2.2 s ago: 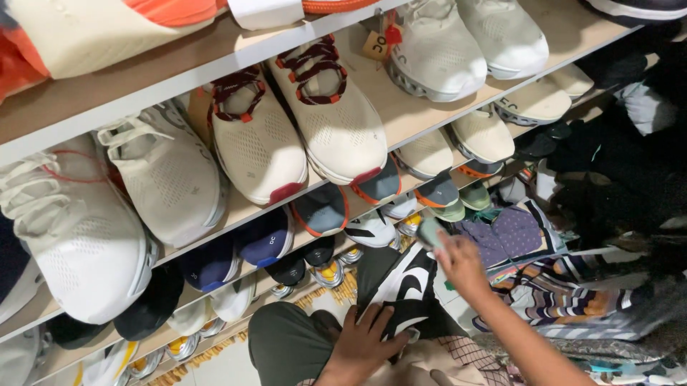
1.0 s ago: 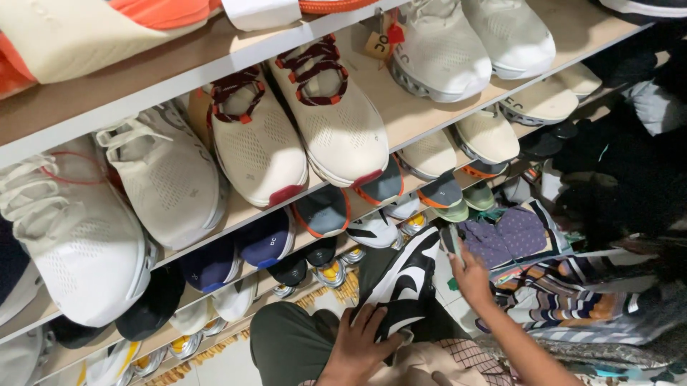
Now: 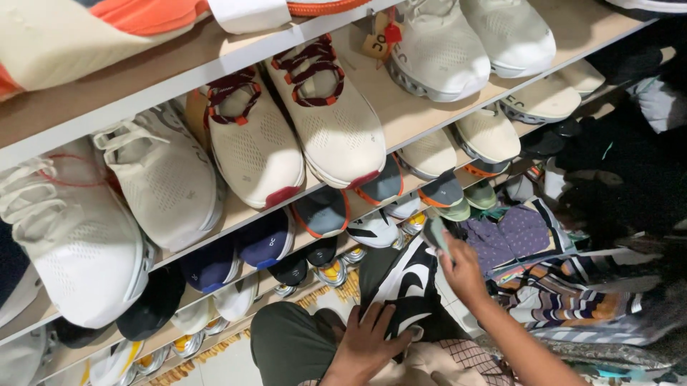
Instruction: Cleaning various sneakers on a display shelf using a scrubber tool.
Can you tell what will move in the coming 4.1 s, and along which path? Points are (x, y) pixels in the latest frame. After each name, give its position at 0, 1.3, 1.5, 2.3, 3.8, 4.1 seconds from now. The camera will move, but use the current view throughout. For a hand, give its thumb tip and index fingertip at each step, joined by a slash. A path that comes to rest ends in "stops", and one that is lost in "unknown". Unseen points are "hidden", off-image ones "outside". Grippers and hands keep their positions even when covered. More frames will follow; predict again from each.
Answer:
pale green and pink scrubber: (436, 233) (476, 255) (412, 321) (382, 340) (438, 243) (439, 238)
black and white Nike sneaker: (404, 294) (412, 298) (413, 285) (396, 289) stops
left hand: (395, 343)/(406, 330) (382, 305)/(376, 295) (382, 306)/(375, 298) (341, 306)/(374, 309) stops
right hand: (439, 251)/(442, 230) (481, 275)/(468, 249) (431, 335)/(409, 312) (389, 329)/(396, 300) (442, 265)/(441, 242) (441, 261)/(440, 237)

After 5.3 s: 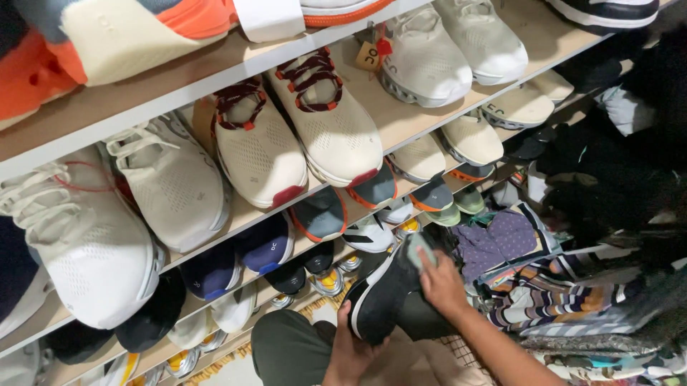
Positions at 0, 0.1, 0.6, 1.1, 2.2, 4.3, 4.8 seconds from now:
pale green and pink scrubber: (419, 252) (439, 241) (400, 312) (433, 247) (405, 268) (508, 266) (559, 245)
black and white Nike sneaker: (386, 292) (390, 289) (393, 281) (399, 300) (410, 293) hidden hidden
left hand: (344, 303)/(370, 297) (345, 303)/(368, 299) (373, 317)/(353, 292) (382, 334)/(360, 295) (397, 341)/(412, 331) unknown
right hand: (422, 272)/(419, 247) (443, 257)/(444, 233) (417, 325)/(392, 308) (439, 263)/(426, 242) (422, 284)/(403, 265) (524, 265)/(502, 261) unknown

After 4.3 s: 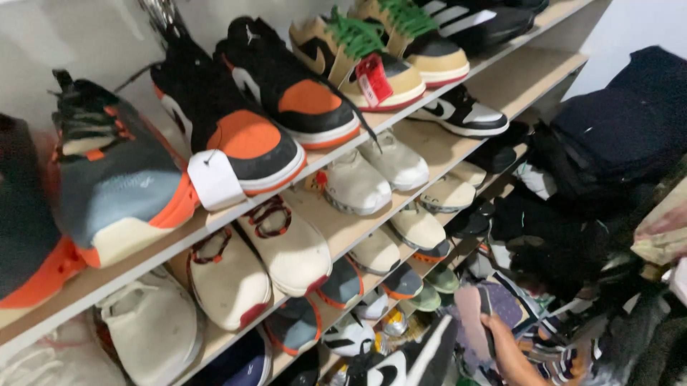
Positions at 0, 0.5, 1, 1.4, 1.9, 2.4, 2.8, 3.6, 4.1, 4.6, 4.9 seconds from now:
pale green and pink scrubber: (472, 320) (512, 290) (549, 262) (575, 242) (594, 210) (556, 193) (493, 160) (476, 140) (517, 125) (507, 120) (549, 140)
black and white Nike sneaker: hidden hidden (453, 262) (493, 201) (512, 163) (482, 152) (445, 134) (432, 120) (438, 121) stops
black and white Nike sneaker: (459, 112) (459, 112) (459, 112) (459, 112) (459, 112) (459, 112) (459, 112) (459, 112) (459, 112) (464, 114) (487, 110)

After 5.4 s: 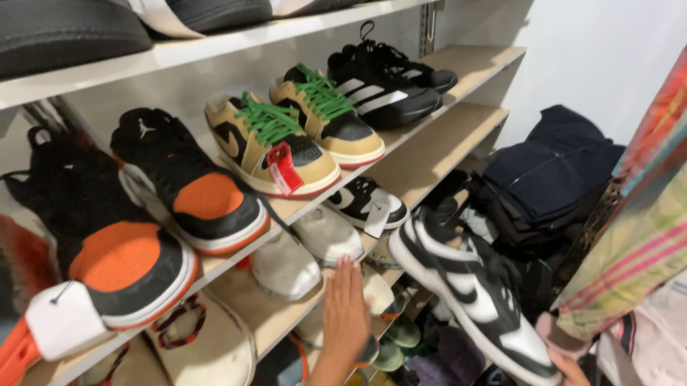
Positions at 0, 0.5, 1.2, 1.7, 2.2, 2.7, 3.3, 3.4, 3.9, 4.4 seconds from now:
pale green and pink scrubber: (558, 335) (456, 374) outside outside outside outside outside outside outside outside
black and white Nike sneaker: (472, 295) outside outside outside outside outside outside outside outside outside
left hand: (365, 297)/(351, 262) outside outside outside outside outside outside outside outside outside
right hand: (547, 343)/(520, 338) outside outside outside outside outside outside outside outside outside

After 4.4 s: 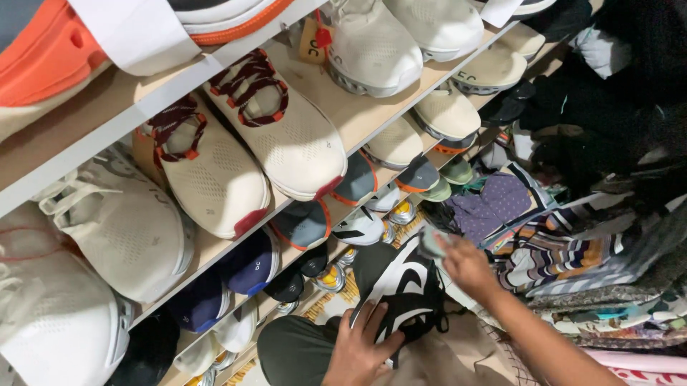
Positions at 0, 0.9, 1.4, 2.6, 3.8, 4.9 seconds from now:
pale green and pink scrubber: (434, 242) (435, 241) (383, 277) (421, 250) (439, 230) (396, 305)
black and white Nike sneaker: (400, 296) (400, 299) (399, 285) (393, 297) (396, 288) (393, 282)
left hand: (390, 361)/(399, 335) (387, 361)/(392, 340) (385, 363)/(392, 341) (383, 367)/(387, 337) (381, 351)/(385, 331) (342, 313)/(372, 307)
right hand: (446, 258)/(434, 232) (445, 255)/(443, 227) (396, 300)/(385, 273) (429, 264)/(425, 238) (441, 241)/(440, 227) (400, 323)/(389, 313)

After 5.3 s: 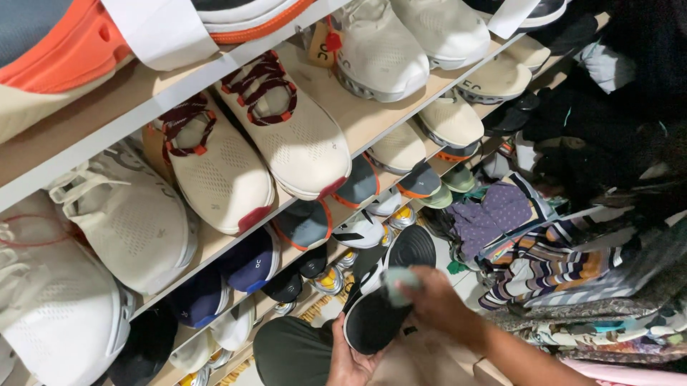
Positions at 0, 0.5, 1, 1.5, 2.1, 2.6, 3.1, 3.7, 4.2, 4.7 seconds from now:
pale green and pink scrubber: (399, 285) (439, 236) (426, 232) (423, 226) (385, 283) (455, 225) (436, 239) (436, 247) (447, 263) (387, 307)
black and white Nike sneaker: (389, 292) (392, 292) (389, 296) (380, 295) (385, 298) (390, 307) (401, 305) (398, 306) (395, 301) (376, 277)
left hand: (339, 316)/(368, 311) (339, 318)/(369, 315) (339, 316)/(368, 316) (349, 312)/(359, 309) (370, 328)/(351, 312) (379, 366)/(361, 318) (388, 358)/(390, 348) (375, 357)/(381, 343) (372, 365)/(373, 333) (361, 322)/(344, 311)
right hand: (408, 307)/(391, 298) (438, 257)/(430, 233) (435, 248)/(430, 225) (429, 243)/(426, 219) (405, 284)/(388, 266) (459, 236)/(455, 225) (445, 253)/(436, 232) (449, 264)/(447, 239) (451, 273)/(452, 252) (406, 317)/(382, 301)

